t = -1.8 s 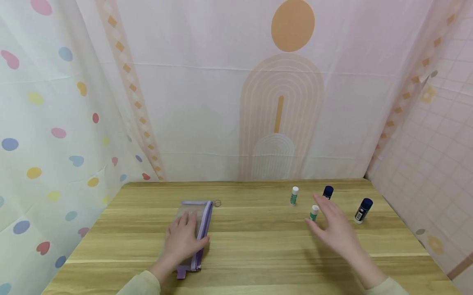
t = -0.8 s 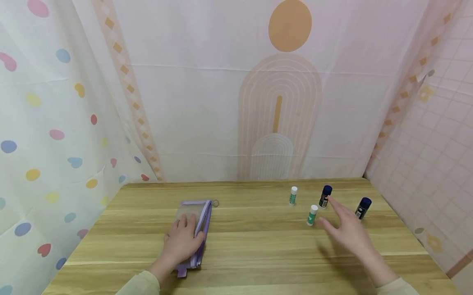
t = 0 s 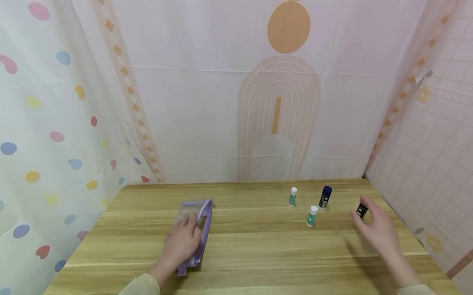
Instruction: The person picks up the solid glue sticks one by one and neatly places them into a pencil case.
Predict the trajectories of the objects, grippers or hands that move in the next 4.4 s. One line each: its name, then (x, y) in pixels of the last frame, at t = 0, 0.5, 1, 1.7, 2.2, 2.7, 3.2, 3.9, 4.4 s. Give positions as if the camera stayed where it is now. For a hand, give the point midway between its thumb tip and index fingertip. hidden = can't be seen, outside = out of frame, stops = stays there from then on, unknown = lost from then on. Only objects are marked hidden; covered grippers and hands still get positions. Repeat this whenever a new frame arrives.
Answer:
right hand: (343, 203) (356, 201) (360, 202) (355, 202) (353, 204) (355, 205) (359, 204) (357, 202) (348, 196)

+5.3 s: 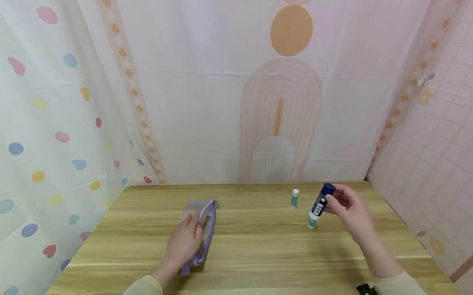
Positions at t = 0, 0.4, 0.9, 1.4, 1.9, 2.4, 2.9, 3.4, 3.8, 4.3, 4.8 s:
dark blue glue stick: (322, 202) (302, 204) (282, 208) (267, 210) (253, 215) (237, 221) (228, 222) (217, 224) (212, 226) (209, 228) (208, 229)
right hand: (314, 193) (293, 194) (274, 199) (258, 200) (244, 204) (229, 208) (219, 211) (208, 212) (203, 214) (200, 215) (199, 217)

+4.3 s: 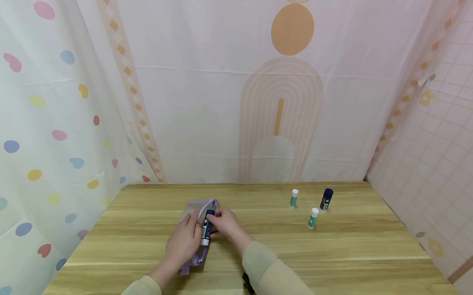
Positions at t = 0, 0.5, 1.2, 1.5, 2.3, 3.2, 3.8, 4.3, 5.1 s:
right hand: (199, 215) (199, 217) (198, 218) (198, 218) (204, 218) (219, 211) (230, 206) (243, 201) (261, 197)

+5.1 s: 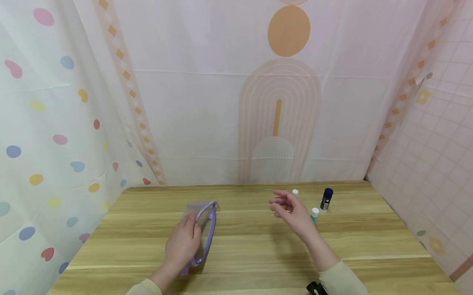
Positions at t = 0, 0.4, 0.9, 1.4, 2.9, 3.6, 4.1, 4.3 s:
right hand: (261, 198) (268, 196) (285, 192) (302, 189) (327, 190) (322, 192) (319, 192) (318, 192)

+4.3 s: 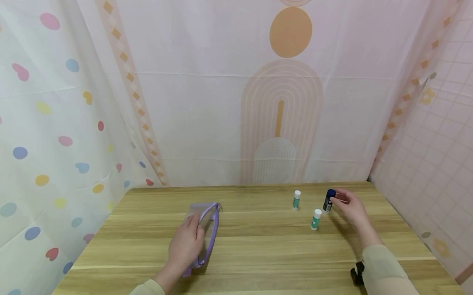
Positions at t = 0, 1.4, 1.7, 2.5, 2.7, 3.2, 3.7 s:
dark blue glue stick: (329, 201) (333, 203) (335, 204) (342, 201) (341, 197) (337, 190) (333, 185)
right hand: (321, 193) (323, 194) (325, 194) (332, 192) (332, 187) (329, 181) (325, 177)

